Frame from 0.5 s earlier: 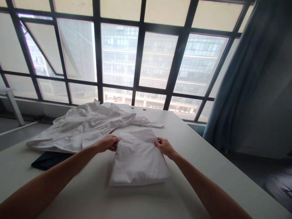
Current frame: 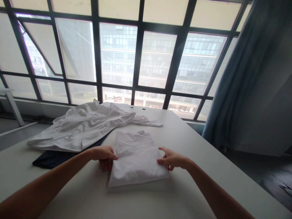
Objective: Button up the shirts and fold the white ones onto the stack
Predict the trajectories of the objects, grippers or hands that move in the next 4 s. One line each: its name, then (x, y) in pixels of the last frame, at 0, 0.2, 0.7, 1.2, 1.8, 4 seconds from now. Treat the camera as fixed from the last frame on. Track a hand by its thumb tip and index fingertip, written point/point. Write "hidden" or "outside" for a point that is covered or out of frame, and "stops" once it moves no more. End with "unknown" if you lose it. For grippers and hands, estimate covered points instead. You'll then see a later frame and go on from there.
folded white shirt: (136, 159) (136, 160) (133, 154) (133, 159) (134, 157) hidden
left hand: (121, 158)/(112, 165) (123, 157)/(110, 162) (137, 185)/(140, 163) (130, 150)/(127, 140) (122, 141)/(119, 135) (119, 146)/(120, 140)
right hand: (155, 160)/(158, 148) (158, 157)/(158, 146) (143, 160)/(145, 149) (136, 141)/(138, 135) (139, 137)/(143, 133) unknown

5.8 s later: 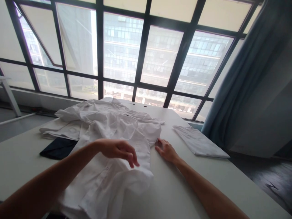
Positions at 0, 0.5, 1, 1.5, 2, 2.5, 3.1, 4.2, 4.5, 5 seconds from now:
white button-up shirt: (112, 155) (117, 152) (116, 152) (123, 155) (130, 158) (142, 156) (141, 161) (143, 155) (143, 157) (143, 158)
left hand: (134, 159)/(134, 165) (101, 137)/(106, 128) (104, 136)/(107, 128) (113, 141)/(116, 132) (110, 146)/(116, 133) (96, 146)/(109, 140) (119, 174)/(124, 163) (139, 147)/(139, 147) (139, 148)/(138, 148) (142, 146)/(138, 147)

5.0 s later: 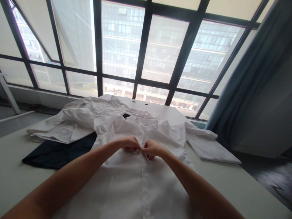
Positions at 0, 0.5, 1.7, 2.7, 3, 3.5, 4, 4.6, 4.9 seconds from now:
white button-up shirt: (142, 165) (142, 166) (142, 166) (142, 165) (142, 165) (141, 166) (142, 159) stops
left hand: (141, 149)/(137, 150) (143, 148)/(139, 150) (145, 148)/(141, 151) (145, 147)/(139, 149) (143, 148)/(139, 149) (140, 146)/(143, 143) (141, 134)/(140, 135) (144, 131)/(140, 135) (144, 131)/(140, 136)
right hand: (141, 153)/(145, 155) (142, 146)/(143, 149) (140, 146)/(142, 150) (144, 146)/(145, 151) (145, 147)/(145, 151) (143, 144)/(145, 148) (143, 130)/(144, 132) (143, 134)/(143, 134) (144, 133)/(143, 134)

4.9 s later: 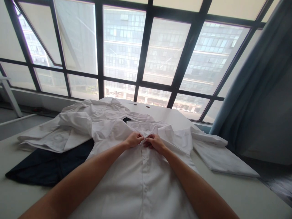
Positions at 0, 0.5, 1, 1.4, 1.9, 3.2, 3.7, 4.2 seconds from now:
white button-up shirt: (143, 173) (143, 172) (143, 171) (143, 170) (143, 170) (143, 171) (143, 162) (143, 162)
left hand: (145, 138)/(141, 143) (145, 138)/(143, 142) (144, 139)/(141, 143) (145, 138)/(141, 143) (146, 138)/(143, 142) (142, 138)/(142, 140) (138, 126)/(140, 124) (139, 129)/(139, 130)
right hand: (146, 140)/(145, 141) (146, 140)/(145, 140) (145, 141)/(144, 141) (146, 140)/(143, 141) (146, 140)/(143, 141) (148, 137)/(147, 138) (149, 123)/(148, 124) (142, 130)/(142, 132)

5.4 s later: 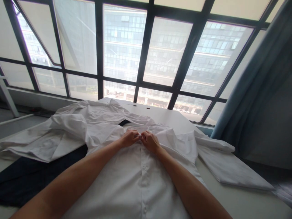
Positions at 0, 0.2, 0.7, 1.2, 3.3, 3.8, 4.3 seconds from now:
white button-up shirt: (142, 175) (142, 174) (143, 174) (142, 170) (139, 156) (137, 172) (135, 171)
left hand: (140, 137)/(138, 139) (140, 137)/(139, 139) (138, 137)/(140, 138) (132, 129)/(133, 130) (120, 112)/(118, 108) unknown
right hand: (141, 136)/(140, 137) (142, 136)/(140, 137) (144, 136)/(141, 137) (152, 133)/(153, 130) (164, 123)/(168, 116) (157, 161)/(158, 151) (158, 162)/(158, 153)

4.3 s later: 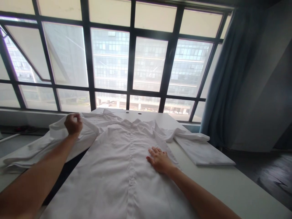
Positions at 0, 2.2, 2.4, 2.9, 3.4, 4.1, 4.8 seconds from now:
white button-up shirt: (130, 167) (132, 166) (132, 162) (132, 160) (131, 160) (129, 167) (131, 166)
right hand: (148, 157)/(148, 150) (157, 174)/(161, 172) (158, 177)/(163, 176) (161, 173)/(166, 175) (145, 188)/(140, 165) (140, 186)/(136, 166) (168, 135)/(169, 137)

